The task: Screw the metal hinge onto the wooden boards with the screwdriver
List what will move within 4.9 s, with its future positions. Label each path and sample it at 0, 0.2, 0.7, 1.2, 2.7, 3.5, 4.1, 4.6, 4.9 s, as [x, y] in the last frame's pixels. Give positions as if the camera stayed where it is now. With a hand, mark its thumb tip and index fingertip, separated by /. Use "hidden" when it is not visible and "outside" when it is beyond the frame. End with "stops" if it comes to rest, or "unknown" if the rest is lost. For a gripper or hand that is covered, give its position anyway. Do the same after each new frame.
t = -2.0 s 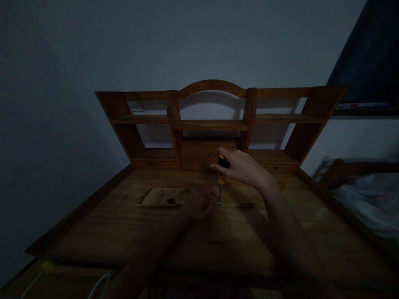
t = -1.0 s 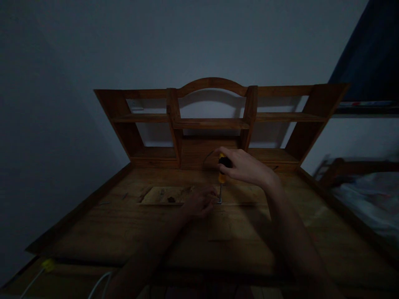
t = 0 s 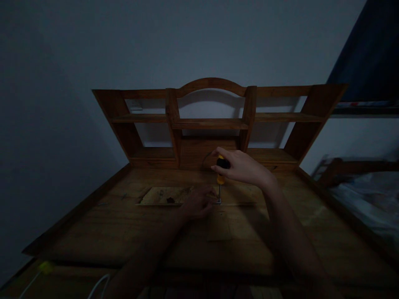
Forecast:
yellow and black screwdriver: [221, 176] [219, 176] [220, 176] [221, 176] [236, 152] [292, 168] [277, 206] [267, 232] [261, 234]
left hand: [212, 203]/[219, 204] [211, 204]/[219, 203] [211, 204]/[220, 204] [212, 204]/[220, 203] [208, 188]/[215, 184] [217, 203]/[217, 189] [205, 207]/[211, 191] stops
right hand: [217, 168]/[213, 157] [219, 168]/[212, 157] [219, 167]/[212, 157] [217, 166]/[217, 159] [236, 144]/[236, 134] [310, 171]/[301, 175] unknown

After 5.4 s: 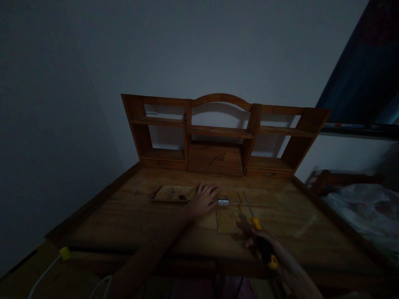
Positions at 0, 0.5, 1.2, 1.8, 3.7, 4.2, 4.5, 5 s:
yellow and black screwdriver: [258, 228] [254, 219] [233, 215] [237, 211] stops
small square wooden board: [228, 222] [222, 222] [222, 220] [225, 216] stops
left hand: [219, 203]/[222, 189] [220, 206]/[222, 190] [218, 205]/[222, 192] [218, 221]/[221, 194] [170, 182]/[169, 176] [139, 190]/[138, 189] [151, 186]/[149, 186] [221, 201]/[222, 200]
right hand: [251, 227]/[243, 227] [239, 228]/[244, 217] [228, 233]/[228, 209] [233, 227]/[230, 205] [231, 224]/[231, 210] stops

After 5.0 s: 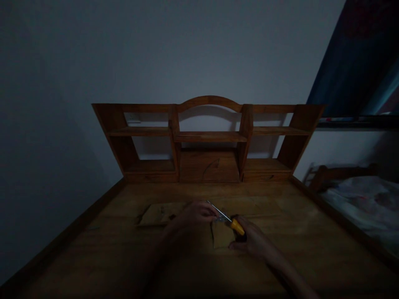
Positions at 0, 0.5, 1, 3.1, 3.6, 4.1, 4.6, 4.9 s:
yellow and black screwdriver: [236, 225] [236, 225] [237, 225] [257, 214] [248, 210] [244, 209] [236, 210] [234, 210]
left hand: [219, 220]/[220, 217] [216, 216]/[219, 214] [216, 218]/[221, 217] [221, 226]/[214, 228] stops
right hand: [233, 246]/[232, 224] [232, 245]/[232, 222] [232, 245]/[231, 221] [261, 222]/[255, 212] [255, 212]/[256, 202] [248, 208]/[256, 195] [237, 212]/[243, 199] [235, 212]/[241, 199]

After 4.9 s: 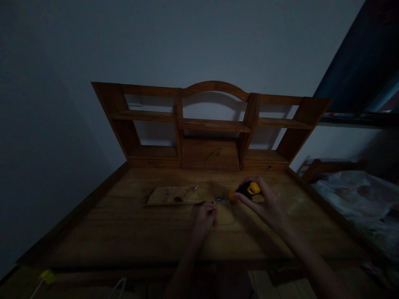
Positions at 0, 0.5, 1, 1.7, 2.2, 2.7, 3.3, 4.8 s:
yellow and black screwdriver: [238, 194] [234, 189] [224, 183] [225, 185] [226, 181] [226, 182] [225, 179] [224, 174]
right hand: [239, 196]/[245, 185] [230, 185]/[236, 181] [222, 188]/[221, 181] [226, 184]/[220, 172] [226, 177]/[222, 164] [225, 175]/[222, 160] [227, 170]/[219, 157] [228, 169]/[219, 155]

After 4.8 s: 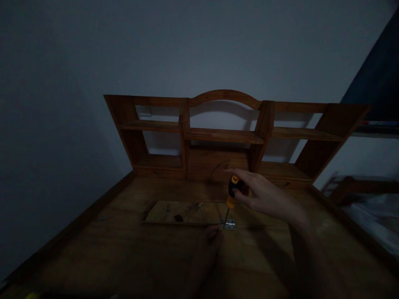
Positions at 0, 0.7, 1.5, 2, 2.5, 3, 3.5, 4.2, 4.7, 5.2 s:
yellow and black screwdriver: [231, 198] [238, 207] stops
left hand: [223, 233]/[223, 230] [223, 233]/[215, 224] [223, 235]/[221, 235] [223, 235]/[222, 235] [224, 237]/[223, 237] [226, 240]/[224, 235] [224, 241]/[224, 238] stops
right hand: [235, 191]/[225, 173] [240, 196]/[229, 179] [244, 194]/[231, 176] [239, 198]/[226, 180] [233, 201]/[225, 178] [235, 200]/[226, 177] [237, 198]/[227, 175] stops

